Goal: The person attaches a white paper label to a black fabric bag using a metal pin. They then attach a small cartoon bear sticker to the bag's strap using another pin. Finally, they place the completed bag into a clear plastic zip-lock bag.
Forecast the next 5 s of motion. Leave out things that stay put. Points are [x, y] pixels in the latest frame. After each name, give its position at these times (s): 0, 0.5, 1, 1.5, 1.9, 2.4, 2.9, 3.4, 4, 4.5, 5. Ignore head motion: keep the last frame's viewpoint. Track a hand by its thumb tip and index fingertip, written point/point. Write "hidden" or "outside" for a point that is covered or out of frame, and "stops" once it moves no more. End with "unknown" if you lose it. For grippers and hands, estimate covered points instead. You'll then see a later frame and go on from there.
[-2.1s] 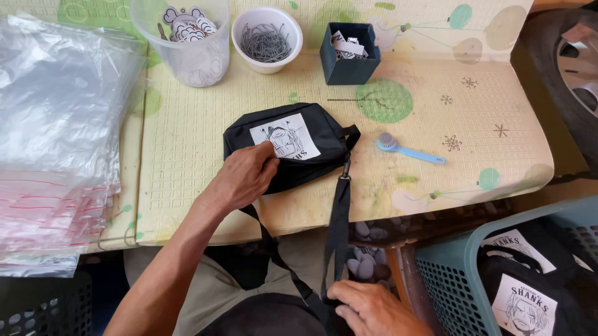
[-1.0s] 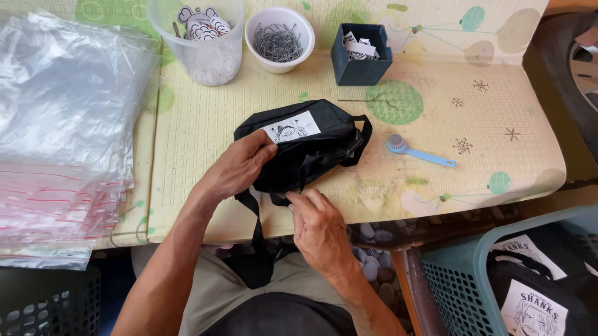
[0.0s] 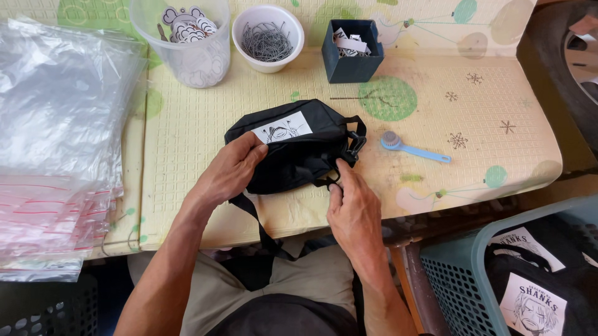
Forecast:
left hand: [262, 148]/[264, 159] [268, 152]/[267, 162] [273, 162]/[271, 169] [277, 171]/[274, 178] [280, 175]/[278, 181] [281, 169]/[276, 174] [291, 171]/[283, 172] [289, 175]/[283, 178] [286, 177]/[280, 181] [284, 183]/[278, 186] [281, 186]/[281, 189]
right hand: [334, 185]/[337, 159] [302, 182]/[298, 161] [314, 150]/[318, 151] [309, 175]/[308, 158] [321, 163]/[323, 165] [317, 172]/[314, 157] [291, 192]/[298, 170] [335, 153]/[334, 152] [324, 171]/[324, 162] [340, 162]/[339, 152] [344, 144]/[349, 140]

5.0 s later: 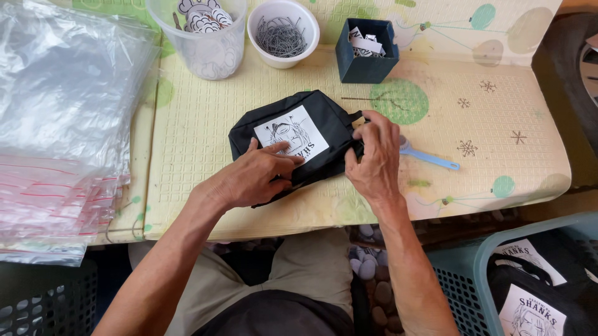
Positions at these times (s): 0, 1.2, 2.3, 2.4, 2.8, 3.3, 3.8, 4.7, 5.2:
left hand: [288, 183]/[287, 187] [260, 207]/[252, 174] [231, 179]/[233, 184] [240, 185]/[237, 183] [292, 191]/[273, 177] [287, 174]/[285, 172] [292, 176]/[295, 177] [294, 186]/[295, 175] [300, 184]/[295, 178]
right hand: [353, 145]/[359, 142] [269, 197]/[266, 191] [304, 199]/[287, 207] [302, 199]/[292, 204] [343, 181]/[341, 178] [354, 163]/[363, 162] [359, 141]/[373, 126] [349, 142]/[363, 130] [330, 166]/[360, 123]

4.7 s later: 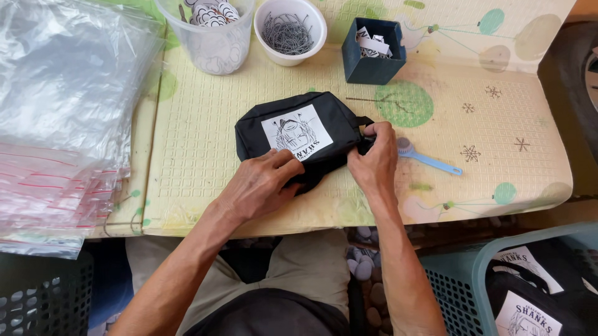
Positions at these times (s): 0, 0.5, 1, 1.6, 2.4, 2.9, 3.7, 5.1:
black fabric bag with white label and strap: [298, 138] [299, 137] [297, 136] [297, 136] [298, 136] [296, 131] [291, 131] [288, 129]
left hand: [296, 185]/[298, 175] [302, 184]/[297, 177] [291, 178]/[295, 171] [288, 175]/[301, 171] [292, 176]/[299, 179] [290, 160]/[293, 160] [233, 147]/[241, 115] [226, 161]/[241, 139]
right hand: [352, 143]/[367, 131] [333, 167]/[365, 124] [354, 160]/[359, 138] [360, 158]/[361, 139] [357, 155]/[369, 146] [359, 153]/[350, 151] [334, 162]/[341, 153] [241, 166]/[238, 156]

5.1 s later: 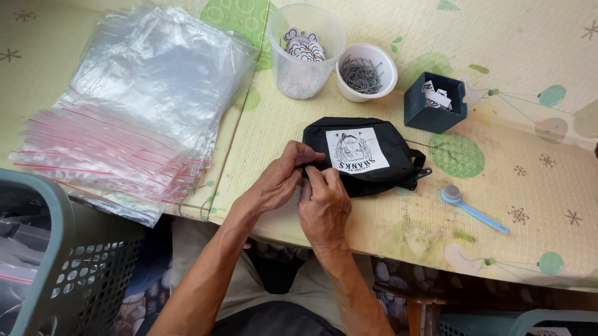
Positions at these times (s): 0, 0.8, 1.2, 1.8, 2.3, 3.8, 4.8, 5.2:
left hand: [298, 173]/[315, 157] [295, 174]/[315, 159] [300, 177]/[315, 160] [322, 184]/[327, 177] [323, 182]/[323, 180] [323, 185]/[321, 184] [359, 199]/[360, 192] [384, 191]/[389, 188]
right hand: [307, 180]/[307, 170] [309, 184]/[305, 184] [322, 175]/[314, 182] [328, 205]/[332, 195] [370, 203]/[378, 197] [342, 195]/[341, 193] [399, 196]/[402, 195] [391, 197]/[410, 192]

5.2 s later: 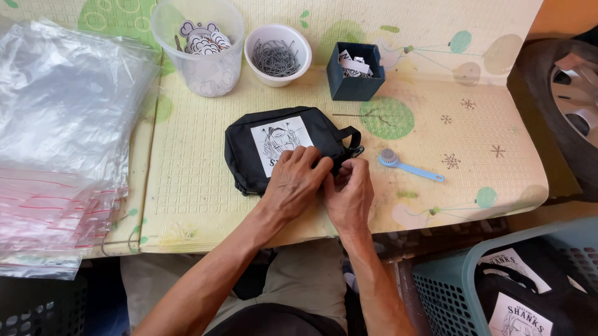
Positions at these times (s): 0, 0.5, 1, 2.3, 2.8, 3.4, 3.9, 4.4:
left hand: [318, 173]/[321, 169] [311, 169]/[314, 173] [313, 168]/[321, 168] [313, 170]/[314, 171] [324, 175]/[314, 155] [320, 175]/[308, 148] [319, 166]/[304, 146] [268, 83]/[283, 101]
right hand: [328, 176]/[344, 168] [342, 169]/[344, 165] [340, 166]/[339, 163] [339, 166]/[344, 167] [340, 140]/[342, 138] [285, 54]/[286, 52] [265, 54]/[262, 57] [305, 64]/[307, 56]

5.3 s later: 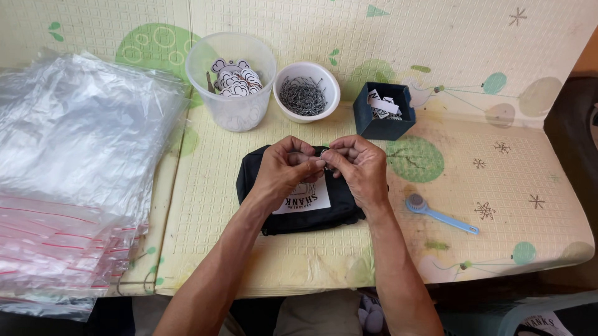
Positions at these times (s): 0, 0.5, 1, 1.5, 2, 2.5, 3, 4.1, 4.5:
left hand: [323, 163]/[314, 155] [323, 164]/[310, 158] [322, 169]/[311, 161] [318, 165]/[308, 155] [318, 156]/[318, 148] [315, 144]/[313, 148] [307, 146]/[301, 143] [309, 155]/[302, 144] [310, 151]/[301, 140]
right hand: [325, 151]/[333, 145] [328, 152]/[332, 148] [322, 154]/[327, 150] [323, 156]/[324, 150] [322, 160]/[325, 152] [311, 160]/[313, 153] [318, 157]/[322, 148] [320, 154]/[323, 146] [327, 147]/[331, 134]

